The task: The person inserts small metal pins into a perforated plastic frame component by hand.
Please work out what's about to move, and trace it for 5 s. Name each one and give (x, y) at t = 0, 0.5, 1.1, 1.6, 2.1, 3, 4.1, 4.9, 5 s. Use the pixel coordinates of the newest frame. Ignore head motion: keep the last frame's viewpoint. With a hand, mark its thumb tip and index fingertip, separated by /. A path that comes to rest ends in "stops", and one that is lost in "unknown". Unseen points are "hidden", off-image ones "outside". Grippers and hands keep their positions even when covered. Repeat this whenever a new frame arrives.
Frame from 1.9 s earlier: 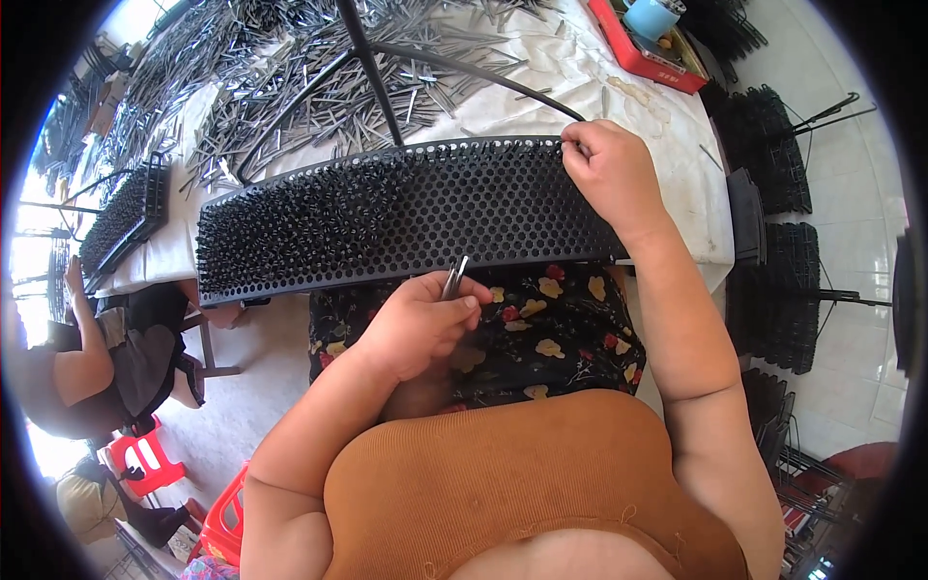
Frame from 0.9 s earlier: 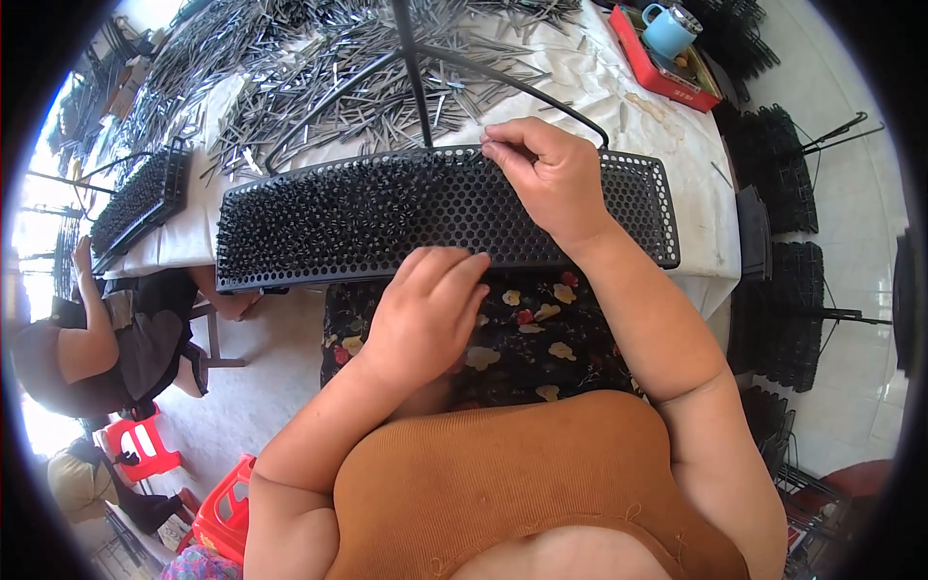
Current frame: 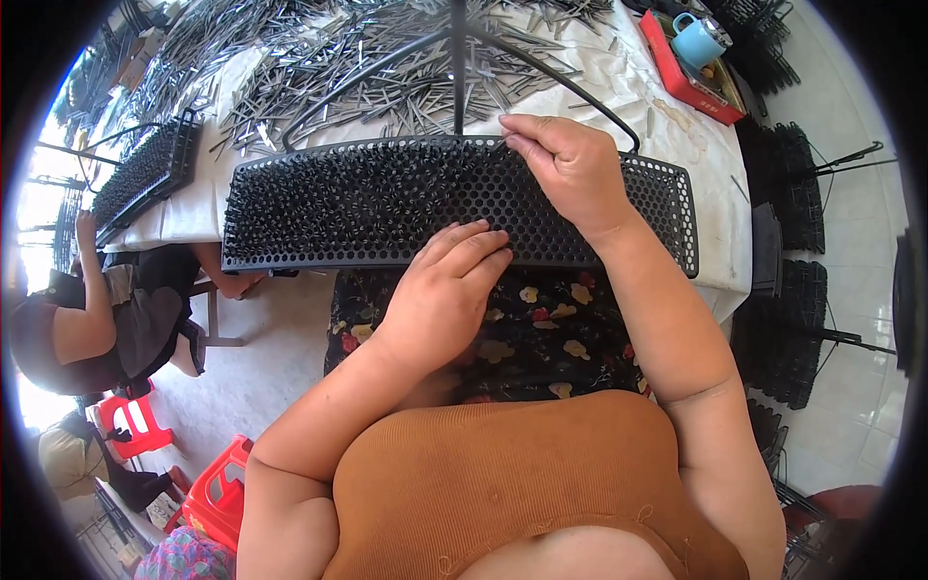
black perforated rack with hook handle: (458, 200) (458, 200) (458, 200) (458, 200) (458, 200) (458, 205) (412, 199) stops
right hand: (513, 140)/(509, 120) (512, 145)/(503, 126) (512, 148)/(508, 132) (526, 151)/(523, 134) (503, 143)/(498, 130) (693, 211)/(681, 189) (505, 113)/(472, 37) (441, 79)/(426, 51) (449, 67)/(438, 49)

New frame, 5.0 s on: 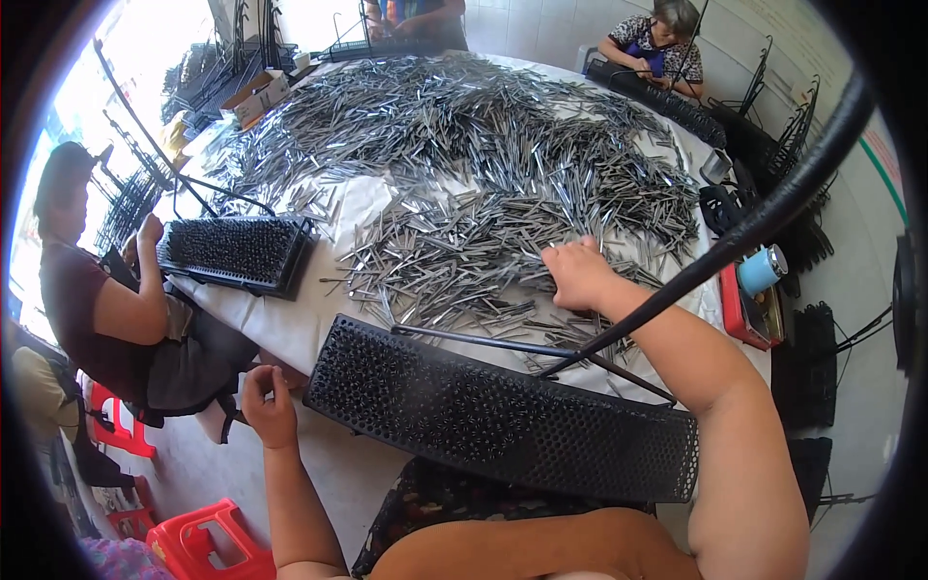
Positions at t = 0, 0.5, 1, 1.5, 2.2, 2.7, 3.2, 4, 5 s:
large handful of flat metal pins: (558, 270) (540, 213) (557, 253) (637, 289) outside (535, 531) (504, 543) (535, 519) (531, 514)
left hand: (276, 371)/(273, 371) (267, 377)/(265, 377) (291, 372)/(241, 354) (356, 359)/(345, 341) outside/(559, 577) (540, 563)/(534, 508) (525, 566)/(531, 546) (555, 542)/(548, 532) (551, 532)/(546, 528)
right hand: (562, 289)/(555, 267) (546, 239)/(545, 229) (571, 269)/(539, 219) (615, 262)/(623, 273) outside (537, 542)/(523, 520) outside/(519, 563) (591, 467)/(585, 460) (602, 408)/(602, 396)

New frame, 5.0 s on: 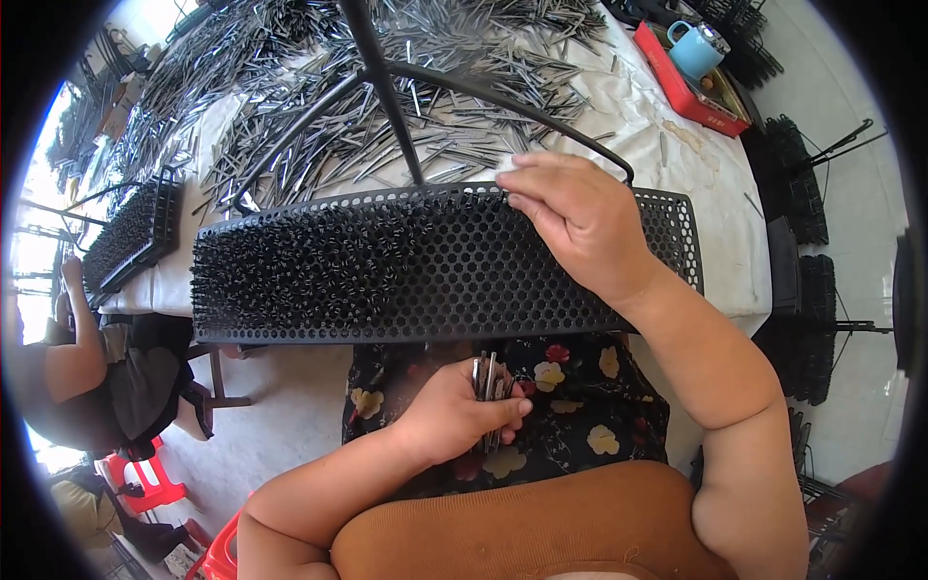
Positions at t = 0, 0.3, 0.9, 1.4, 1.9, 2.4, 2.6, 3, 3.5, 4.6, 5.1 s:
large handful of flat metal pins: (489, 386) (487, 388) (490, 394) (482, 372) (470, 343) (460, 349) (460, 349) (460, 351) (462, 354) stops
left hand: (526, 405)/(517, 400) (522, 406)/(516, 401) (526, 414)/(517, 404) (490, 458)/(509, 415) (523, 352)/(526, 345) (508, 354)/(512, 345) (508, 359)/(512, 348) (502, 361)/(506, 359) stops
right hand: (519, 201)/(510, 181) (521, 203)/(508, 184) (521, 210)/(509, 189) (443, 471)/(406, 424) (519, 338)/(512, 324) (518, 332)/(506, 297) (517, 334)/(510, 311) (574, 190)/(579, 178) (576, 209)/(577, 200) (553, 198)/(543, 174) (557, 196)/(551, 180)

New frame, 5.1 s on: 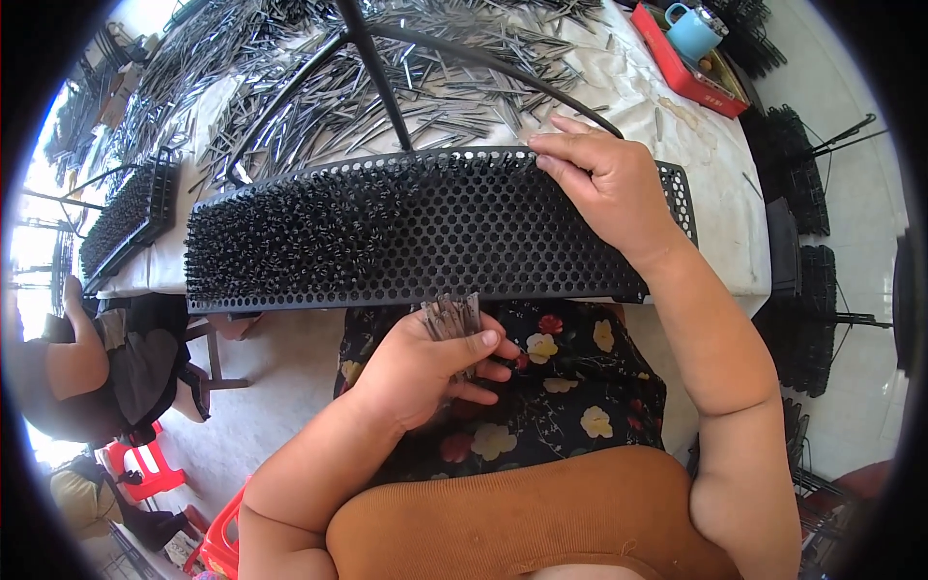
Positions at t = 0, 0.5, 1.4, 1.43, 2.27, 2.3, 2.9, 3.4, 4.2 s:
large handful of flat metal pins: (453, 324) (455, 323) (456, 321) (455, 321) (459, 336) (460, 335) (460, 330) (436, 320) (430, 319)
right hand: (546, 160)/(540, 145) (531, 163)/(534, 154) (544, 154)/(544, 147) (543, 155)/(543, 147) (555, 208)/(554, 200) (569, 187)/(570, 179) (586, 167)/(585, 154) (569, 235)/(568, 218) (570, 287)/(576, 247)

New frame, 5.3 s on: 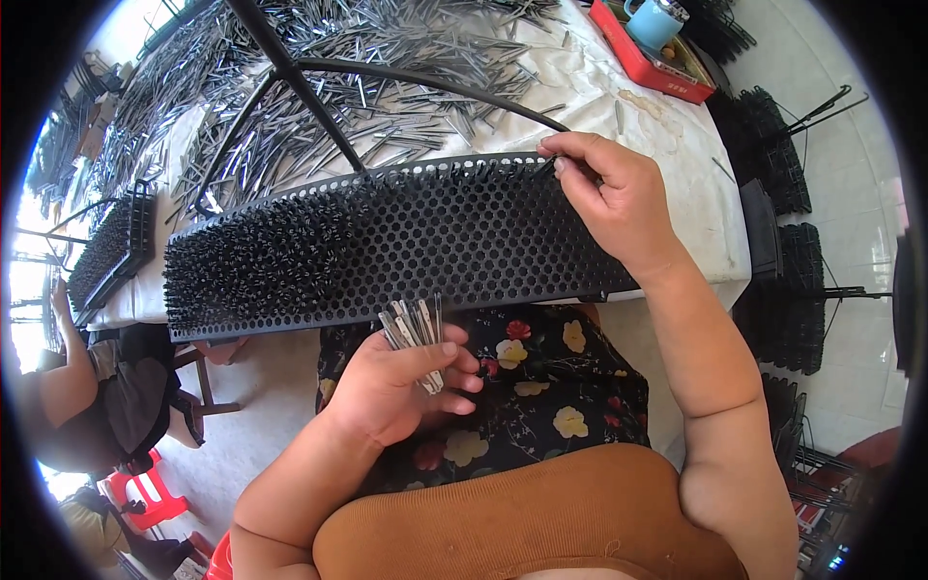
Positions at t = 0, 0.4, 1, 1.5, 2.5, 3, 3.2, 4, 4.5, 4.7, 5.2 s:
large handful of flat metal pins: (416, 335) (420, 344) (441, 348) (437, 341) (381, 327) (380, 327) (384, 324) (384, 326) (384, 328) stops
left hand: (447, 347)/(456, 335) (456, 351)/(470, 337) (473, 376)/(482, 356) (466, 361)/(473, 344) (411, 333)/(423, 327) (416, 337)/(422, 329) (419, 337)/(425, 329) (421, 339)/(427, 331) (422, 342)/(427, 328) (423, 345)/(429, 326) (414, 349)/(429, 329)
right hand: (563, 164)/(552, 146) (550, 173)/(538, 153) (554, 204)/(563, 184) (573, 174)/(573, 161) (401, 169)/(398, 148) (407, 175)/(404, 158) (407, 180)/(402, 162) (394, 194)/(377, 176) (424, 170)/(415, 147) (418, 175)/(411, 156) (421, 182)/(411, 165)

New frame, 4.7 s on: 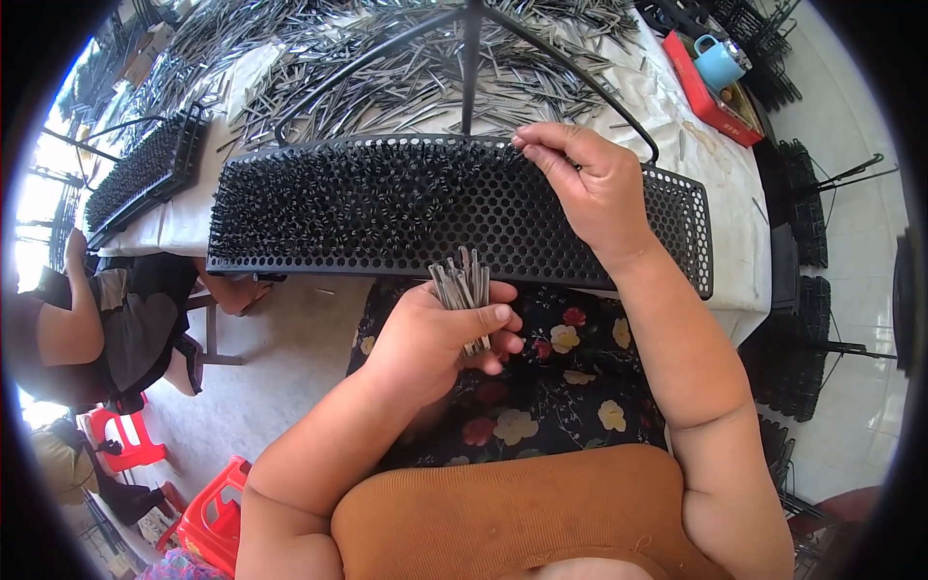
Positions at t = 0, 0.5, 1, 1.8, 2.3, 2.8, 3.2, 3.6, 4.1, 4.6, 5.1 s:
large handful of flat metal pins: (463, 289) (464, 294) (460, 294) (457, 294) (456, 294) (456, 295) (458, 295) (462, 297) (463, 299) (463, 298) (438, 322)
left hand: (503, 310)/(506, 295) (494, 312)/(506, 297) (490, 307)/(499, 298) (491, 310)/(500, 304) (490, 309)/(497, 305) (489, 312)/(496, 307) (489, 314)/(496, 308) (493, 320)/(501, 311) (493, 322)/(501, 313) (493, 322)/(502, 313) (489, 332)/(493, 316)
right hand: (527, 151)/(524, 132) (526, 158)/(519, 141) (551, 176)/(543, 150) (587, 146)/(585, 135) (567, 157)/(564, 145) (545, 162)/(537, 147) (559, 162)/(553, 147) (559, 164)/(546, 144) (559, 166)/(540, 145) (562, 163)/(547, 139) (469, 331)/(459, 314)

